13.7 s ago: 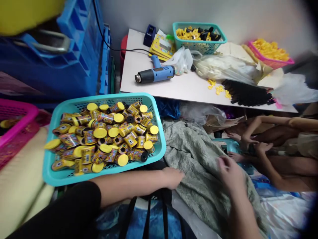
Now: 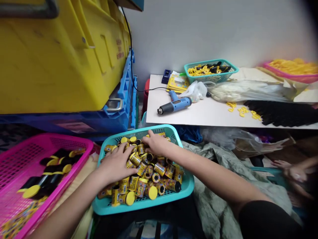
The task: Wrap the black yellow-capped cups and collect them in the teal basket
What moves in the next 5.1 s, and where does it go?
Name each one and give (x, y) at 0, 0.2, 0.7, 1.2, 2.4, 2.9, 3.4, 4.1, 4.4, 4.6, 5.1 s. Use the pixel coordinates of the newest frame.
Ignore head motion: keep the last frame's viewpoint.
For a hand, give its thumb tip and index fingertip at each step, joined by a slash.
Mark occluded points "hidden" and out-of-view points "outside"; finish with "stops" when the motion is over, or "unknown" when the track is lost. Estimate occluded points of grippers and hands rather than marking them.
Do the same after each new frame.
handful of wrapped yellow-capped cups: hidden hidden (128, 150) (135, 137) hidden hidden hidden hidden hidden hidden hidden
handful of wrapped yellow-capped cups: hidden hidden hidden hidden (134, 158) (211, 161) hidden hidden hidden hidden hidden
handful of wrapped yellow-capped cups: hidden hidden hidden hidden hidden hidden hidden (122, 151) (140, 139) (207, 162) hidden
handful of wrapped yellow-capped cups: hidden hidden hidden hidden hidden hidden hidden (143, 151) (186, 144) hidden hidden
left hand: (137, 166)/(135, 146) (135, 151)/(137, 147) (131, 152)/(132, 151) (143, 138)/(143, 134) (135, 165)/(135, 159) (216, 154)/(209, 151) (128, 166)/(127, 154) (123, 156)/(126, 151) (149, 144)/(147, 138) (219, 176)/(206, 150) (136, 148)/(131, 142)
right hand: (146, 151)/(144, 141) (150, 145)/(144, 142) (195, 144)/(196, 134) (184, 146)/(183, 141) (147, 162)/(145, 150) (229, 163)/(229, 166) (148, 163)/(146, 154) (147, 154)/(140, 146) (182, 148)/(179, 140) (224, 165)/(221, 160) (143, 145)/(136, 143)

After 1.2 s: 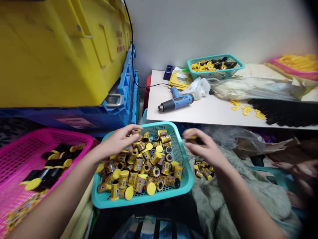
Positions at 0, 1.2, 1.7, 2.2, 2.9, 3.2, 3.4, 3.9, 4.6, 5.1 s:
handful of wrapped yellow-capped cups: hidden (134, 155) (212, 161) hidden hidden hidden hidden hidden hidden hidden
handful of wrapped yellow-capped cups: hidden hidden hidden hidden (123, 147) (140, 136) (208, 161) hidden hidden hidden
handful of wrapped yellow-capped cups: hidden hidden hidden hidden (143, 148) (187, 142) hidden hidden hidden hidden
handful of wrapped yellow-capped cups: hidden hidden hidden hidden hidden hidden hidden (132, 140) (129, 140) (218, 165)
left hand: (143, 135)/(143, 131) (135, 162)/(135, 156) (217, 154)/(211, 151) (128, 163)/(128, 150) (123, 152)/(126, 147) (149, 142)/(148, 136) (219, 176)/(207, 149) (136, 145)/(131, 139) (132, 145)/(131, 141) (236, 187)/(224, 158)
right hand: (185, 144)/(184, 140) (147, 159)/(146, 148) (231, 163)/(230, 166) (148, 160)/(146, 151) (147, 151)/(140, 143) (183, 147)/(180, 138) (224, 165)/(222, 160) (144, 142)/(137, 140) (145, 135)/(150, 131) (226, 154)/(224, 153)

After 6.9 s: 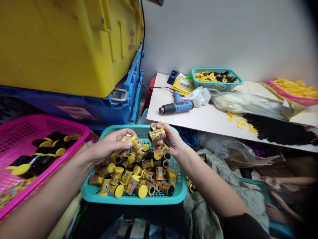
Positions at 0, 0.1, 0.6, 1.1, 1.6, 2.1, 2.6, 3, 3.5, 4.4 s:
handful of wrapped yellow-capped cups: (158, 137) (158, 137) (199, 146) (203, 173) hidden hidden hidden hidden hidden hidden
handful of wrapped yellow-capped cups: (135, 144) (136, 144) (143, 147) (158, 145) hidden hidden hidden hidden hidden hidden
handful of wrapped yellow-capped cups: hidden hidden hidden hidden hidden (114, 140) (122, 144) (123, 149) (129, 151) hidden
left hand: (135, 144)/(136, 138) (134, 144)/(136, 138) (144, 145)/(148, 139) (160, 146)/(159, 141) (114, 143)/(113, 134) (113, 141)/(115, 135) (123, 144)/(125, 141) (129, 156)/(128, 144) (132, 141)/(139, 146) unknown
right hand: (156, 126)/(150, 128) (156, 127)/(151, 130) (202, 133)/(192, 134) (201, 170)/(204, 167) (167, 144)/(163, 142) (157, 152)/(158, 147) (143, 155)/(141, 148) (145, 167)/(143, 160) (161, 149)/(150, 149) (165, 166)/(163, 160)

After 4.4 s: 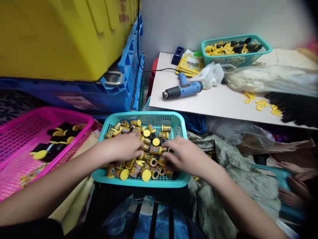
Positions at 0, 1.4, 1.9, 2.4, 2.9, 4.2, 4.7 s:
handful of wrapped yellow-capped cups: hidden hidden (123, 148) (122, 166) (197, 149) hidden hidden
handful of wrapped yellow-capped cups: hidden hidden hidden (138, 178) (229, 163) hidden hidden
handful of wrapped yellow-capped cups: hidden hidden hidden hidden hidden (201, 163) (251, 146)
handful of wrapped yellow-capped cups: hidden hidden hidden hidden hidden (139, 162) (219, 159)
right hand: (167, 152)/(166, 146) (221, 146)/(223, 138) (133, 179)/(135, 164) (142, 182)/(140, 176) (222, 169)/(232, 152) (199, 169)/(201, 157) (256, 154)/(266, 146)

